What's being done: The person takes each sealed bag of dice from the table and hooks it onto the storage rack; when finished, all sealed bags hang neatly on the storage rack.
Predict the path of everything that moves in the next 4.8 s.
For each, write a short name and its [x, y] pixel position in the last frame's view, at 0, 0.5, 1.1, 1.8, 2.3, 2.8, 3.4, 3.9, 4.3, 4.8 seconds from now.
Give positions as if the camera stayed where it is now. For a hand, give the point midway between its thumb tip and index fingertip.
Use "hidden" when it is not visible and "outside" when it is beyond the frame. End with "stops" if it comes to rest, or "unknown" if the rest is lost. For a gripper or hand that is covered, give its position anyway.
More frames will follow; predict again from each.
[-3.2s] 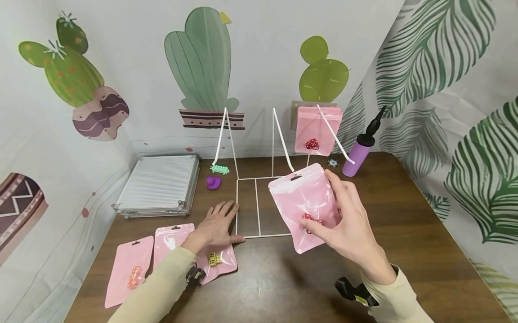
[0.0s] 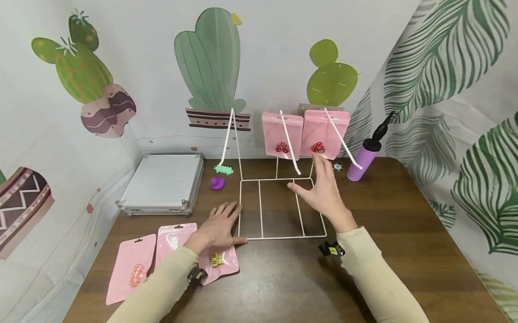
right hand: [302, 169] [309, 188] [316, 207] [318, 220] stops

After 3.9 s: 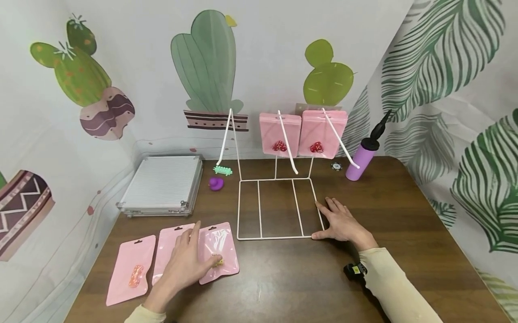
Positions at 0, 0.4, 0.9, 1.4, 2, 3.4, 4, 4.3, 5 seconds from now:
pink bag of yellow dice: [219, 252] [219, 252] [220, 250] [221, 250] [222, 251] [230, 247] [251, 239] [263, 237] [287, 225]
left hand: [209, 239] [214, 244] [216, 246] [216, 247] [216, 246] [224, 241] [243, 235] [254, 233] [277, 223]

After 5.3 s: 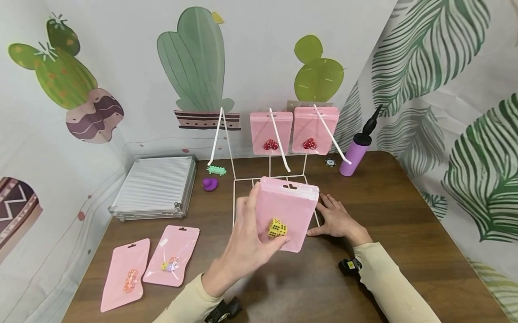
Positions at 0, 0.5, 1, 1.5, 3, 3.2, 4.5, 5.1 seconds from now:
pink bag of yellow dice: [284, 214] [287, 201] [285, 198] [276, 157] [272, 136] stops
left hand: [276, 214] [278, 201] [277, 195] [268, 153] [256, 165] [251, 171] [194, 228] [178, 238]

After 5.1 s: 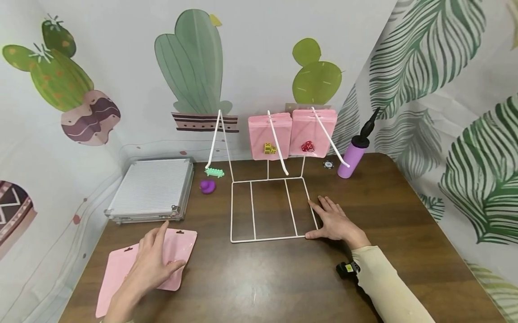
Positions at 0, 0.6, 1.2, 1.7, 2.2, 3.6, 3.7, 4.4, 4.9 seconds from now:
pink bag of multicolored dice: [173, 258] [172, 258] [173, 256] [174, 255] [174, 256] [181, 247] [181, 246] [191, 228] [197, 219]
left hand: [175, 241] [167, 249] [165, 251] [165, 252] [165, 252] [174, 243] [175, 241] [184, 226] [192, 219]

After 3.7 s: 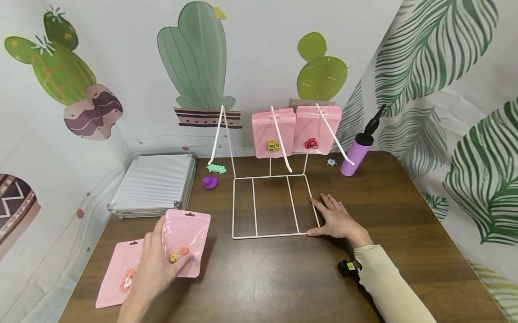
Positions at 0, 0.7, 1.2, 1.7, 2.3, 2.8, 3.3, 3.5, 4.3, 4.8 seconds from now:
pink bag of multicolored dice: [185, 243] [195, 226] [203, 218] [210, 208] [208, 197] [208, 195] [212, 191] [213, 190] [224, 135] [226, 133]
left hand: [177, 237] [187, 222] [194, 215] [200, 205] [200, 192] [200, 192] [204, 187] [206, 185] [218, 131] [219, 130]

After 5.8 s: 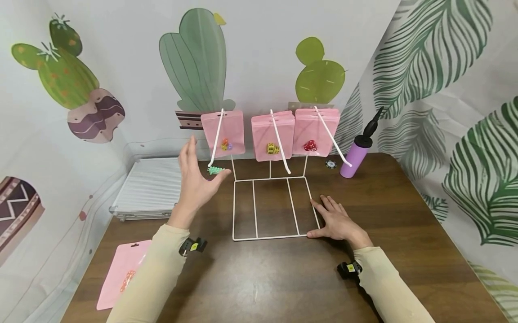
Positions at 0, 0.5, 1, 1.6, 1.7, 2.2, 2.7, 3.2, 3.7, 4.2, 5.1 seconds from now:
pink bag of orange dice: [122, 273] [122, 273] [122, 273] [122, 273] [122, 273] [122, 273] [127, 270] [130, 269] [133, 269] [133, 269] [129, 266]
left hand: [212, 154] [190, 180] [165, 215] [135, 240] [132, 244] [122, 257] [119, 261] stops

